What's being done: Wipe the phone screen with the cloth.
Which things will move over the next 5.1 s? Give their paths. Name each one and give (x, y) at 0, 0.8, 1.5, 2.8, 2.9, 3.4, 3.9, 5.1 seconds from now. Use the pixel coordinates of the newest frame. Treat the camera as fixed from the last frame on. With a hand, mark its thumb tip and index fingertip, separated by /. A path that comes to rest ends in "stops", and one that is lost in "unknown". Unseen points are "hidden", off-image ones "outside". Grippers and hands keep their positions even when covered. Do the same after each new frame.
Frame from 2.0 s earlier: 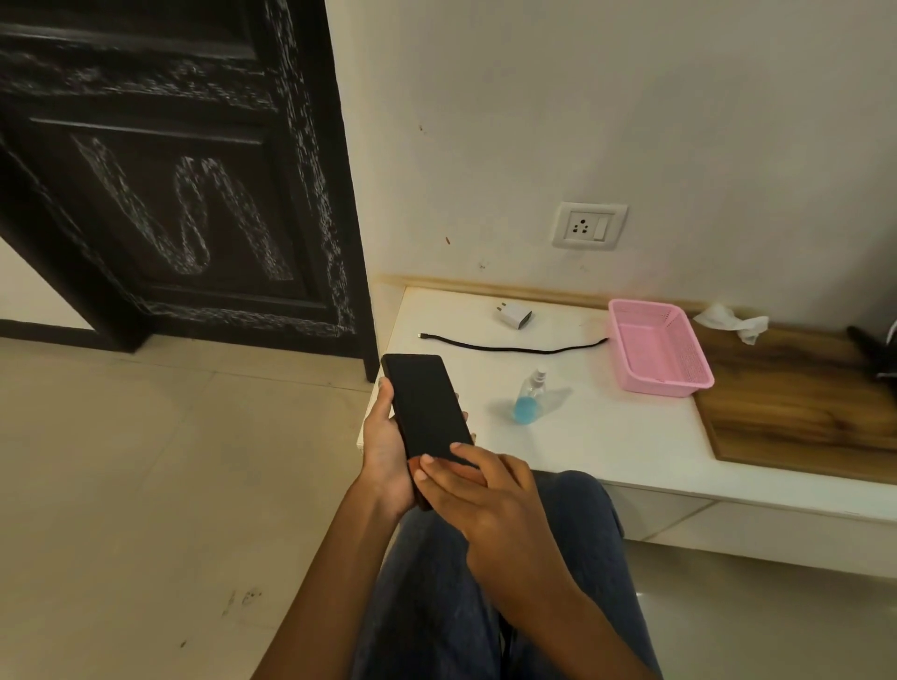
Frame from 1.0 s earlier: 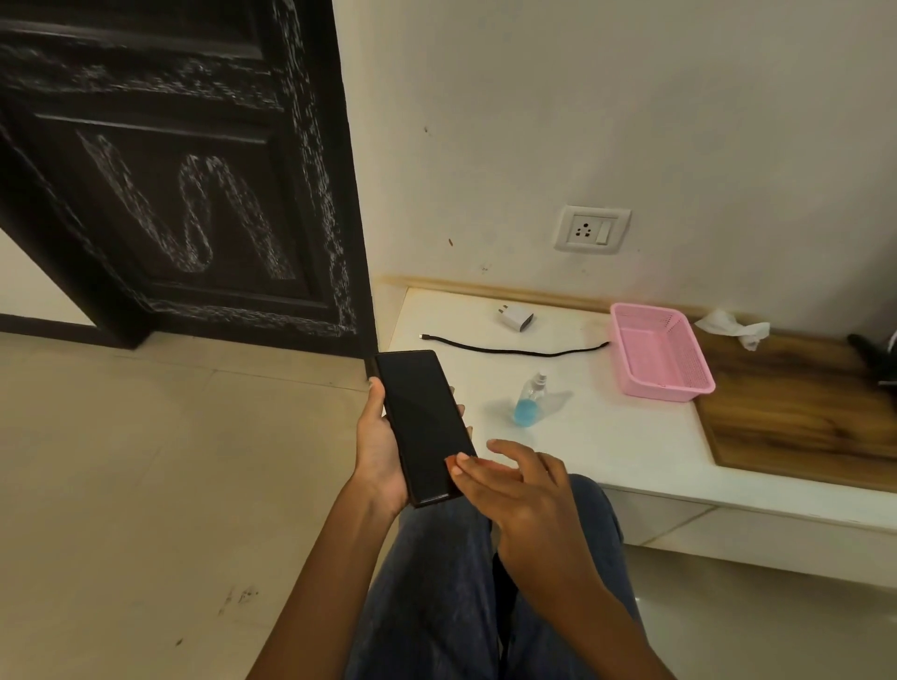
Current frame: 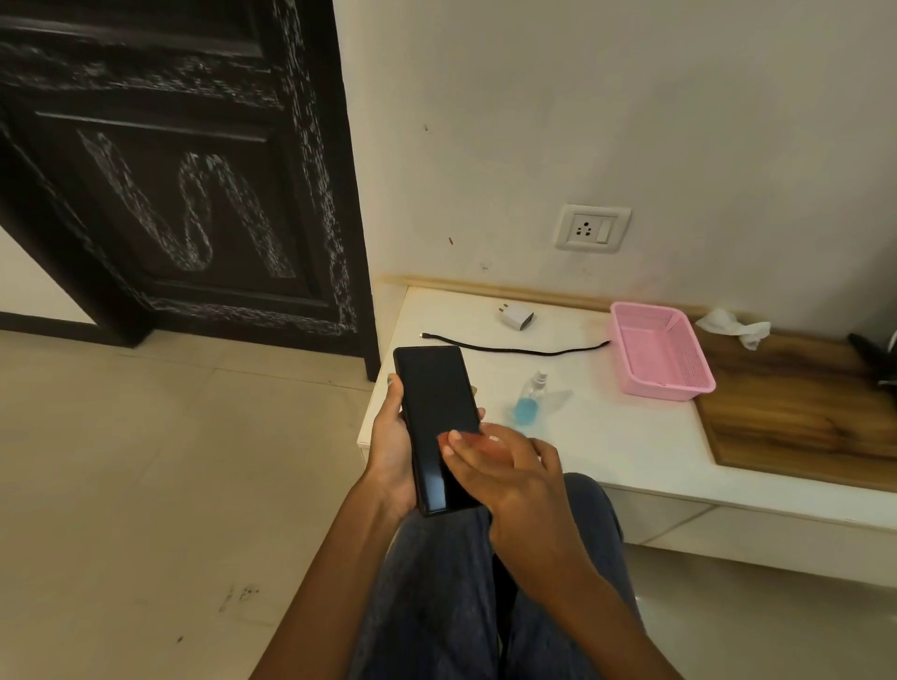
black smartphone: (440, 425) (436, 422) (440, 434) (462, 459) (464, 460) (470, 455) (482, 468) (477, 463)
orange cleaning cloth: (479, 446) (508, 449) (494, 471) (481, 387) (464, 388) (493, 461) (491, 452) (532, 409)
left hand: (395, 374)/(465, 391) (386, 375)/(457, 387) (396, 381)/(464, 402) (442, 395)/(492, 413) (443, 397)/(494, 413) (446, 400)/(504, 427) (453, 409)/(512, 434) (442, 405)/(504, 430)
right hand: (489, 497)/(446, 445) (513, 483)/(482, 443) (516, 512)/(465, 471) (466, 419)/(447, 389) (469, 429)/(434, 391) (481, 419)/(471, 387) (497, 415)/(503, 408) (542, 353)/(551, 345)

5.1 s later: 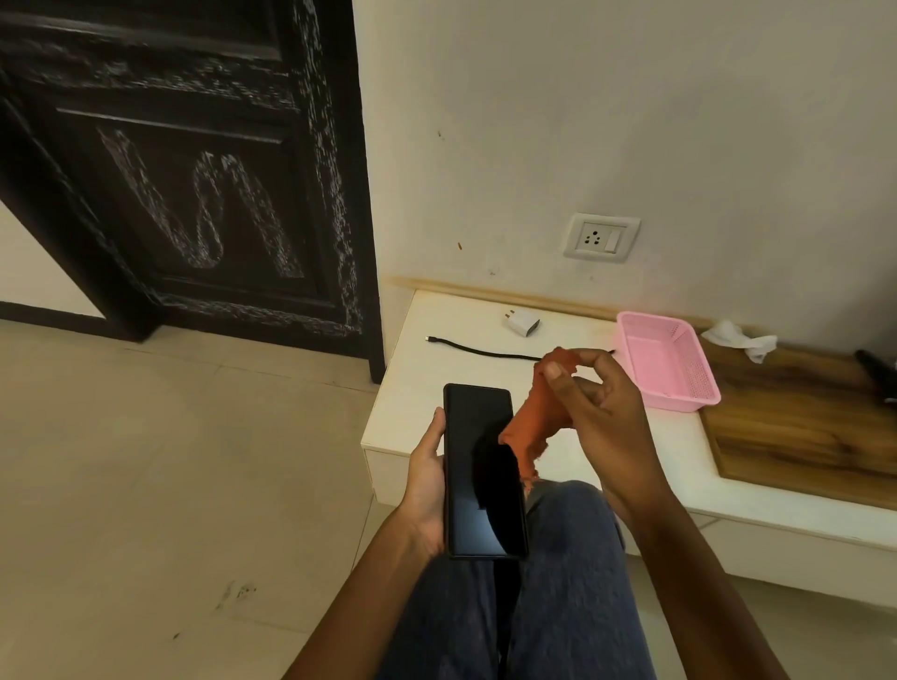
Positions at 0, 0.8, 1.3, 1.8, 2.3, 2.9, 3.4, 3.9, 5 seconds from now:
black smartphone: (482, 467) (478, 468) (490, 477) (481, 478) (488, 473) (495, 465) (503, 466) (493, 473) (485, 465)
orange cleaning cloth: (540, 414) (518, 440) (510, 442) (482, 433) (489, 434) (491, 396) (531, 402) (486, 400) (478, 397)
left hand: (449, 408)/(510, 435) (442, 411)/(503, 435) (457, 416)/(515, 440) (454, 414)/(512, 442) (467, 416)/(521, 441) (482, 404)/(532, 423) (464, 397)/(524, 419) (485, 405)/(535, 418) (474, 397)/(517, 408)
right hand: (551, 359)/(560, 351) (542, 402)/(533, 391) (530, 398)/(532, 403) (479, 449)/(479, 436) (499, 457)/(490, 438) (512, 424)/(496, 391) (547, 425)/(539, 394) (529, 461)/(493, 431) (527, 444)/(514, 397)

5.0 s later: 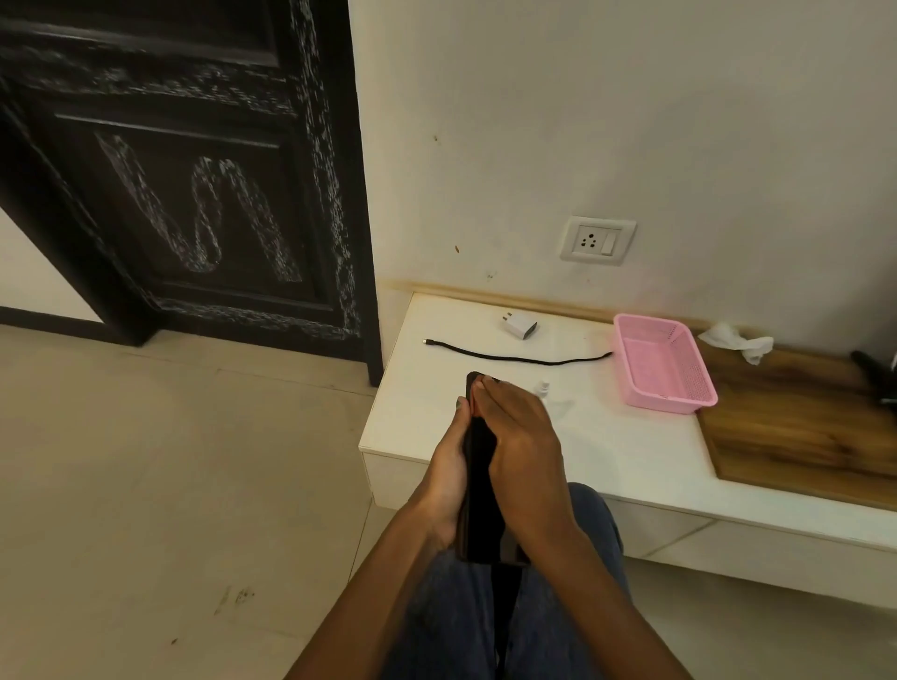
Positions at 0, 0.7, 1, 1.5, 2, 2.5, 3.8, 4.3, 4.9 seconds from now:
black smartphone: (481, 467) (492, 468) (477, 466) (484, 464) (460, 455) (462, 442) (432, 432) (444, 450) (444, 441)
orange cleaning cloth: (474, 400) (503, 408) (478, 407) (502, 404) (482, 467) (480, 381) (416, 506) (429, 408) (434, 482)
left hand: (470, 400)/(512, 410) (459, 400)/(515, 420) (460, 400)/(509, 413) (444, 399)/(500, 413) (423, 395)/(492, 420) (453, 374)/(483, 414) (389, 383)/(456, 398) (438, 390)/(484, 395) (400, 400)/(468, 408)
right hand: (523, 446)/(509, 399) (521, 447)/(508, 397) (488, 440)/(481, 398) (527, 443)/(509, 395) (501, 497)/(485, 453) (494, 399)/(485, 369) (430, 539)/(411, 496) (467, 387)/(475, 347) (468, 507)/(442, 468)

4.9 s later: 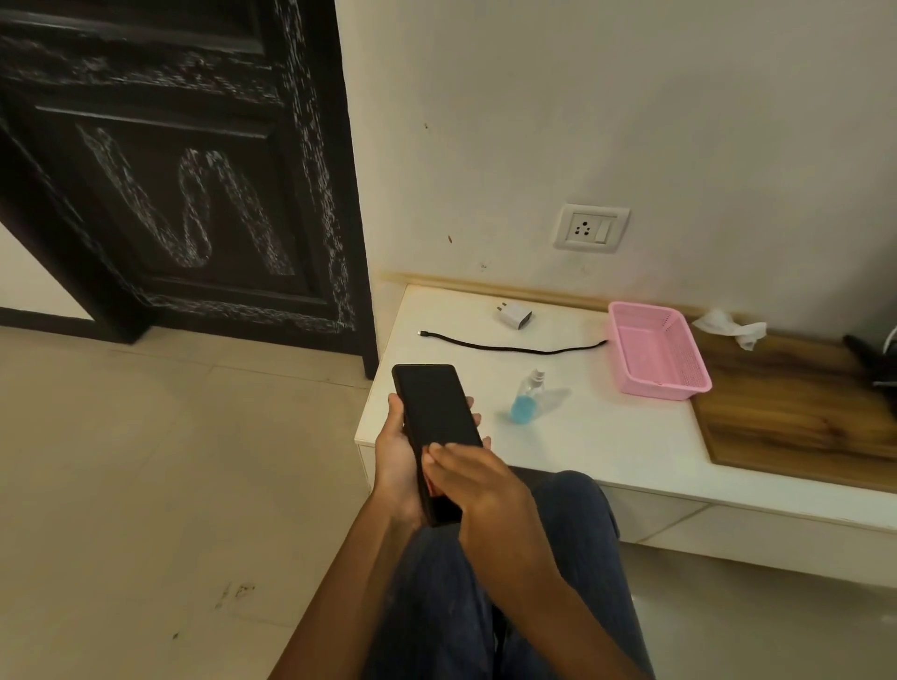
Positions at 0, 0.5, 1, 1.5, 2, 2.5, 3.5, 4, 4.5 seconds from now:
black smartphone: (439, 432) (460, 441) (458, 444) (455, 441) (455, 431) (458, 430) (469, 430) (474, 430) (482, 425)
orange cleaning cloth: (429, 472) (455, 417) (460, 420) (482, 524) (477, 513) (494, 483) (562, 464) (556, 471) (577, 428)
left hand: (394, 392)/(463, 398) (425, 385)/(492, 401) (417, 388)/(483, 406) (413, 392)/(474, 401) (410, 386)/(477, 395) (415, 383)/(483, 397) (433, 376)/(497, 390) (443, 379)/(500, 399) (451, 377)/(504, 397)
right hand: (463, 497)/(437, 458) (471, 445)/(457, 412) (483, 456)/(461, 413) (500, 509)/(481, 511) (495, 505)/(471, 493) (521, 497)/(500, 482) (577, 484)/(579, 440) (575, 467)/(568, 445) (579, 409)/(577, 414)

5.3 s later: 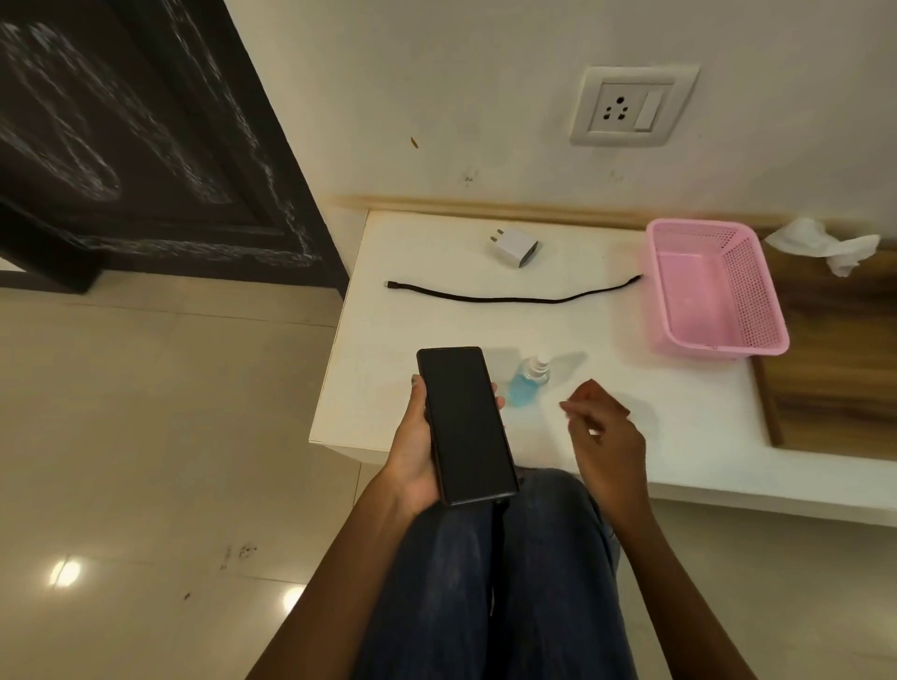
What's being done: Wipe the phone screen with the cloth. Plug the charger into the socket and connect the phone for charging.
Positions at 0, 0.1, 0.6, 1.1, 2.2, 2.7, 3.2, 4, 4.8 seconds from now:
black smartphone: (465, 422) (464, 414) (466, 386) stops
white charger adapter: (516, 247) (516, 247) (516, 247) (516, 247) (516, 247) (514, 244) (401, 330) (403, 333) (410, 335)
black charging cable: (516, 300) (516, 300) (516, 300) (516, 300) (516, 300) (516, 300) (516, 300) (520, 306) (497, 271)
left hand: (420, 374)/(489, 389) (415, 369)/(484, 381) (418, 339)/(456, 359) (426, 341)/(434, 344) (409, 334)/(399, 318) (422, 337)/(397, 313) (420, 336)/(389, 320) (410, 329)/(390, 315) (418, 337)/(388, 314)
right hand: (576, 415)/(565, 401) (548, 421)/(536, 406) (480, 408)/(496, 397) (469, 405)/(497, 393) (574, 301)/(561, 298) (506, 264)/(525, 234) (391, 356)/(370, 304) (399, 292)/(403, 289) (409, 305)/(408, 303)

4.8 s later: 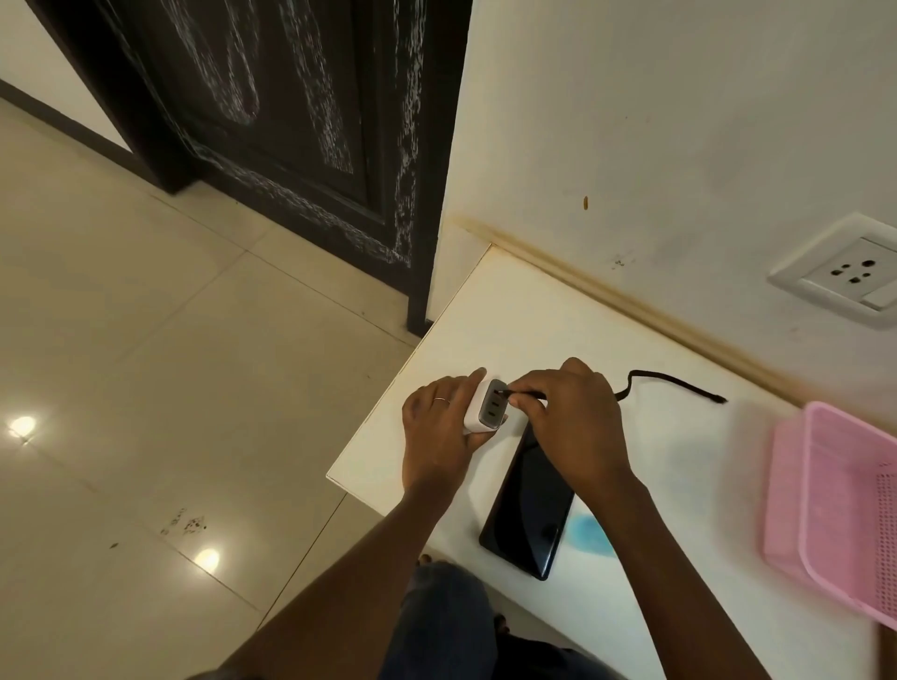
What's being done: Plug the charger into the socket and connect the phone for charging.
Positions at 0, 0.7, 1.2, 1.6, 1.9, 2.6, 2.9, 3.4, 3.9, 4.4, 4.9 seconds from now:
white charger adapter: (488, 405) (489, 406) (489, 407) (487, 407) (495, 412) (613, 346) (732, 316) (834, 314) (848, 304) (855, 294) (857, 295)
black charging cable: (626, 386) (617, 384) (604, 377) (592, 370) (598, 369) (707, 362) (741, 363) (757, 355) (765, 358) (775, 363) (842, 354)
right hand: (516, 384)/(513, 378) (509, 396)/(505, 394) (511, 389)/(498, 385) (506, 398)/(503, 391) (475, 437)/(502, 370) (592, 373)/(636, 338) (699, 331)/(750, 327) (786, 312)/(845, 335) (808, 294)/(860, 329) (819, 280)/(871, 316) (803, 332)/(840, 348)

